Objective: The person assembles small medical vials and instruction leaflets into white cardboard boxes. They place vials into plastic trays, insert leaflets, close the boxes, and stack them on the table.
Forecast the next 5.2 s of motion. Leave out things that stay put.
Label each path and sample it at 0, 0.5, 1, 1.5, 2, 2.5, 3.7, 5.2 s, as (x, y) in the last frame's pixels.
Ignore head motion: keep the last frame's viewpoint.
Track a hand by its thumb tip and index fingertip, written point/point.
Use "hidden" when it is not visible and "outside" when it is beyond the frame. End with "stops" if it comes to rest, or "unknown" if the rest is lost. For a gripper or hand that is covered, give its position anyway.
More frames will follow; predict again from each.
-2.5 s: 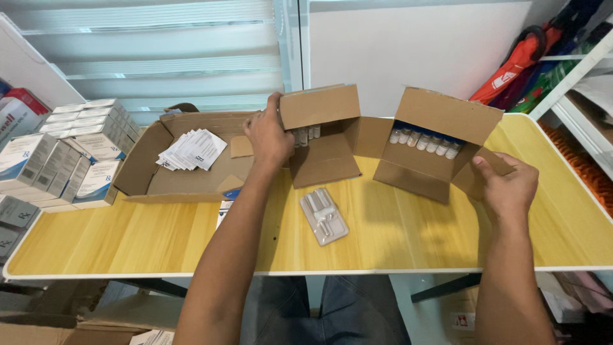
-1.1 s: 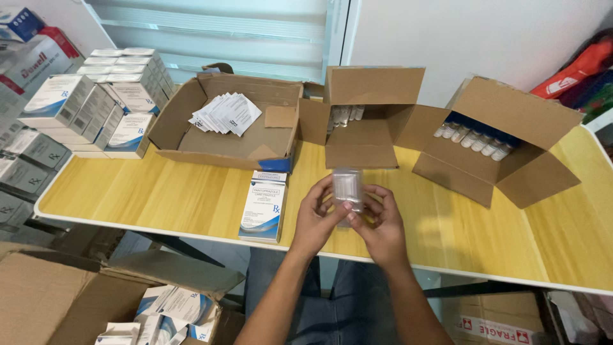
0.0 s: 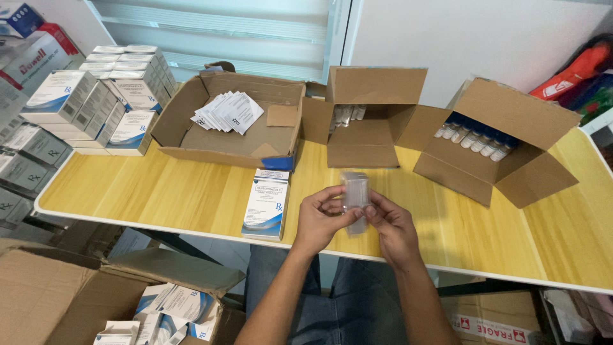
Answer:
right hand: (370, 208)/(363, 191) (350, 222)/(362, 188) (358, 217)/(365, 192) (365, 215)/(365, 190) (356, 218)/(364, 186) (358, 215)/(374, 187) (359, 222)/(382, 187) (359, 219)/(368, 189)

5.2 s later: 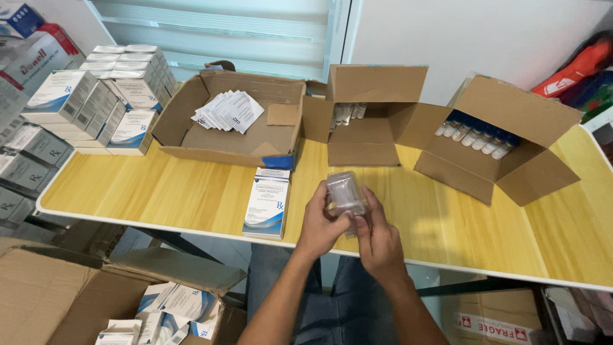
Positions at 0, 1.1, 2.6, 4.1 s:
stack of clear plastic trays: (346, 197) (335, 193) (366, 188) (366, 188)
single clear plastic tray: hidden (376, 190) (366, 222) (354, 215)
left hand: (347, 213)/(344, 184) (328, 199)/(327, 171) (355, 215)/(357, 196) (343, 209)/(344, 189)
right hand: (359, 216)/(368, 186) (381, 206)/(393, 187) (385, 206)/(386, 200) (360, 218)/(367, 200)

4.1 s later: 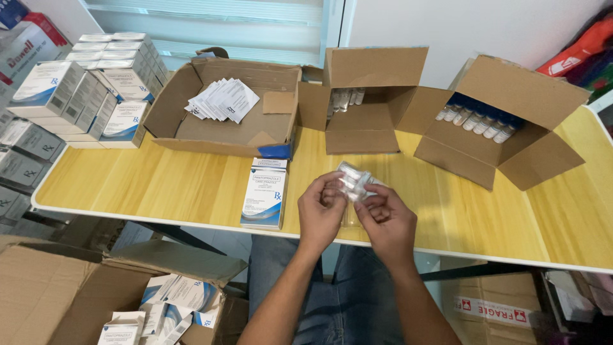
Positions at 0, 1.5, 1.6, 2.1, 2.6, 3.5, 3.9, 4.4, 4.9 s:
white and blue medicine box: (264, 196) (264, 196) (264, 196) (264, 196) (264, 196) (264, 196) (268, 186) (307, 191) (291, 176)
left hand: (340, 197)/(342, 177) (338, 193)/(337, 180) (332, 190)/(333, 180) (336, 191)/(337, 183) (335, 192)/(336, 183) (336, 189)/(333, 177) (294, 207)/(237, 163) (309, 218)/(289, 170) (308, 205)/(272, 163)

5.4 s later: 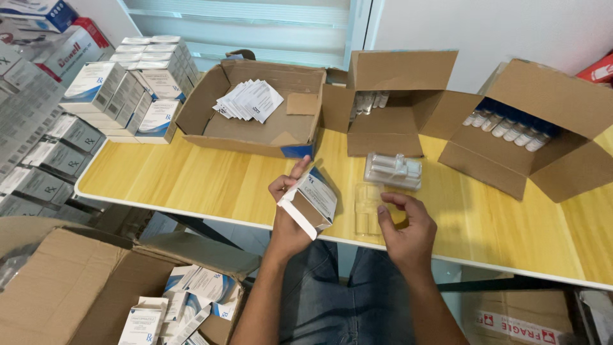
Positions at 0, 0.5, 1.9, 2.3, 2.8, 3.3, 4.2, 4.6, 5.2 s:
stack of clear plastic trays: (394, 171) (394, 171) (396, 175) (416, 184) (419, 213) (411, 219) (416, 218) (497, 228) (579, 238)
single clear plastic tray: (369, 210) (369, 210) (373, 210) (357, 186) (354, 188) (354, 188) (354, 188) (354, 188) (385, 199)
white and blue medicine box: (309, 202) (320, 184) (290, 195) stops
left hand: (331, 218)/(306, 179) (325, 210)/(296, 172) (387, 231)/(378, 206) (382, 212)/(368, 180) (419, 225)/(404, 181) (412, 225)/(404, 184) (441, 240)/(412, 196) (419, 237)/(414, 205) (395, 229)/(387, 205)
right hand: (382, 208)/(388, 195) (381, 214)/(380, 199) (393, 192)/(402, 159) (407, 198)/(430, 173) (422, 228)/(429, 203) (416, 233)/(421, 196) (436, 219)/(433, 199) (478, 235)/(499, 212) (563, 249)/(610, 232)

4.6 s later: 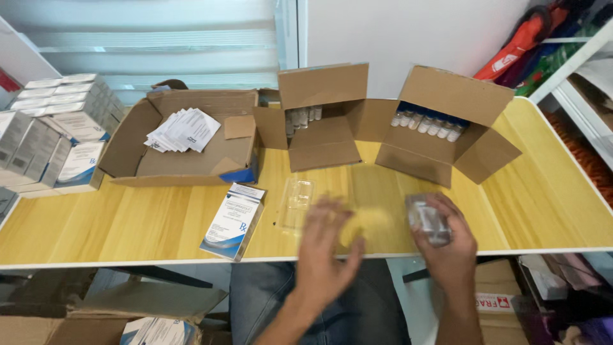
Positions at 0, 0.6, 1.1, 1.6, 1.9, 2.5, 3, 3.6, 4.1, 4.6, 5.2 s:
stack of clear plastic trays: (428, 218) (494, 214) (501, 214) stops
single clear plastic tray: (296, 204) (327, 210) (374, 208) (377, 212) (382, 208) (379, 207) (379, 207) (379, 207) (378, 209) (379, 209) (372, 207)
blue-capped glass vial: hidden hidden hidden hidden hidden hidden (402, 120) (393, 213) (388, 221) (385, 221) (380, 216)
left hand: (360, 242)/(349, 212) (341, 237)/(330, 215) (386, 245)/(378, 213) (388, 247)/(370, 195) (386, 245)/(369, 194) (387, 246)/(375, 200) (387, 246)/(373, 203) (386, 242)/(372, 207) (385, 240)/(369, 207) (383, 240)/(370, 206) (380, 238)/(367, 204)
right hand: (415, 227)/(428, 203) (485, 226)/(516, 204) (400, 209)/(405, 196) (385, 208)/(385, 196) (406, 176)/(404, 166) (408, 120)/(404, 114) (406, 120)/(408, 113) (398, 206)/(398, 195) (393, 216)/(390, 203) (387, 225)/(389, 201) (388, 227)/(387, 211)

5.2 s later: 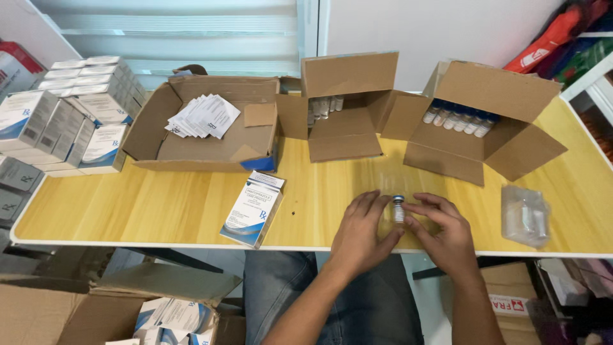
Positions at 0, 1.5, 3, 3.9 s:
clear ampoule with white label: hidden hidden (414, 181) (387, 205)
left hand: (399, 232)/(387, 196) (378, 179)/(377, 161) (405, 159)/(396, 158) (398, 185)/(384, 179)
right hand: (407, 221)/(406, 204) (403, 219)/(415, 186) (405, 216)/(418, 188) (401, 227)/(411, 198)

